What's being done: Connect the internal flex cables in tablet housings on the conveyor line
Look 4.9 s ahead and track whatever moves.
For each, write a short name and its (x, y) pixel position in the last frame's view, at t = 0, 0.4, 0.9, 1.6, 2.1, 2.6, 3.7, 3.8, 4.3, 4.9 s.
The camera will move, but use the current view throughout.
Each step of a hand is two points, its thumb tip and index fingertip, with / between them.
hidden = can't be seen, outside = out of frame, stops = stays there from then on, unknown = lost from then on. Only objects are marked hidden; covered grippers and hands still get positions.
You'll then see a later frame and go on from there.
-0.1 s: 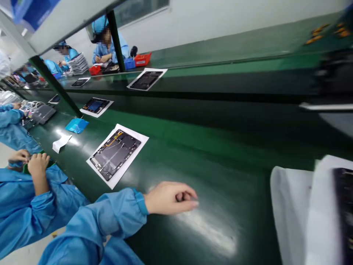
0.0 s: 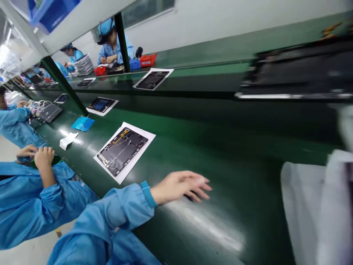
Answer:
black tablet housing on white foam sheet: hidden (169, 154) (199, 213) (194, 236) (197, 241) stops

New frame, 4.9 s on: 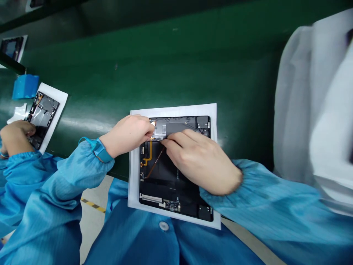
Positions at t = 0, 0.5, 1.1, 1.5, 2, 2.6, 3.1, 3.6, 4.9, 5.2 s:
left hand: (148, 135)/(147, 141) (155, 135)/(153, 141) (137, 130)/(145, 130) (146, 138)/(141, 139) (138, 141)/(142, 134) (139, 166)/(134, 174) (139, 169)/(136, 173) (139, 162)/(136, 167) (139, 153)/(136, 157) (140, 152)/(136, 157)
right hand: (169, 145)/(167, 150) (171, 145)/(168, 150) (169, 144)/(166, 148) (159, 150)/(158, 153) (146, 156)/(145, 159) (149, 159)/(141, 162) (149, 151)/(142, 154) (149, 147)/(142, 151) (150, 140)/(144, 143) (151, 139)/(144, 141)

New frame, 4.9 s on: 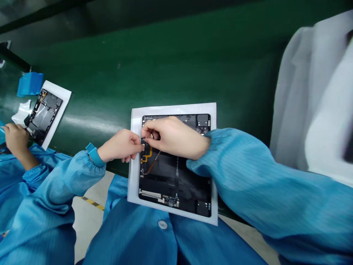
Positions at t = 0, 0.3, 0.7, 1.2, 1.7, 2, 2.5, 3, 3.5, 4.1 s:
black tablet housing on white foam sheet: (175, 164) (175, 165) (175, 164) (176, 164) (175, 165) (175, 165) (175, 165) (175, 166) (129, 141) (79, 91)
left hand: (139, 149)/(136, 153) (141, 148)/(137, 153) (141, 144)/(138, 149) (140, 141)/(139, 146) (141, 135)/(140, 139) (145, 131)/(145, 136) (151, 131)/(149, 137) (131, 172)/(119, 183) (104, 162)/(103, 171) (331, 127)/(260, 127)
right hand: (150, 137)/(144, 139) (151, 136)/(145, 137) (152, 135)/(145, 136) (152, 135)/(147, 139) (159, 139)/(157, 142) (162, 139)/(159, 140) (165, 137)/(166, 142) (166, 137)/(164, 140) (183, 148)/(173, 149) outside

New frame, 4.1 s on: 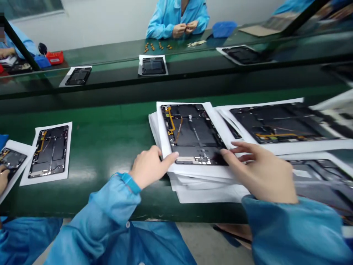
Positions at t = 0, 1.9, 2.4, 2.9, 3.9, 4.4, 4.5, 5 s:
black tablet housing on white foam sheet: (193, 134) (122, 189) (110, 147) (117, 184) (139, 191) stops
left hand: (173, 157)/(160, 160) (98, 184)/(95, 185) unknown
right hand: (222, 151)/(223, 146) (142, 203)/(138, 188) unknown

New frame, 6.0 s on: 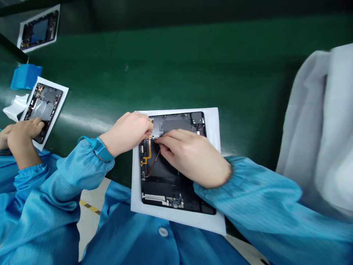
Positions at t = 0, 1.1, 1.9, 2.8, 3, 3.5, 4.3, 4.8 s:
black tablet housing on white foam sheet: (176, 163) (178, 164) (177, 163) (169, 155) (170, 155) stops
left hand: (146, 132)/(144, 138) (149, 132)/(150, 138) (151, 128)/(154, 131) (146, 136)/(138, 141) (143, 134)/(137, 140) (137, 167)/(134, 175) (138, 168)/(136, 175) (139, 160)/(136, 165)
right hand: (161, 144)/(158, 146) (162, 139)/(158, 140) (171, 139)/(167, 142) (157, 145)/(156, 145) (143, 156)/(143, 156) (147, 157)/(144, 162) (147, 155)/(142, 159) (147, 149)/(140, 151)

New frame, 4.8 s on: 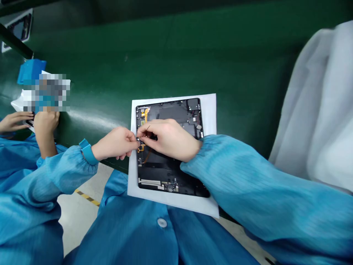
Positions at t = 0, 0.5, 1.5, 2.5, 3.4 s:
left hand: (136, 147)/(133, 151) (137, 146)/(135, 149) (134, 139)/(131, 142) (136, 133)/(132, 136) (137, 123)/(139, 128)
right hand: (144, 137)/(138, 139) (144, 136)/(137, 138) (144, 128)/(136, 129) (145, 125)/(139, 127) (156, 128)/(153, 131)

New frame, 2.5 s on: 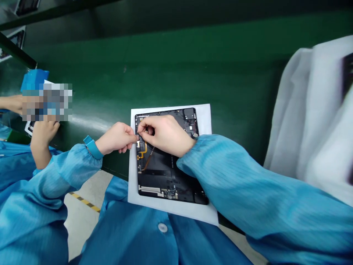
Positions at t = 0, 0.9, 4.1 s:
left hand: (136, 140)/(132, 144) (137, 130)/(140, 135) (179, 108)/(224, 129)
right hand: (145, 132)/(140, 134) (156, 135)/(153, 138) unknown

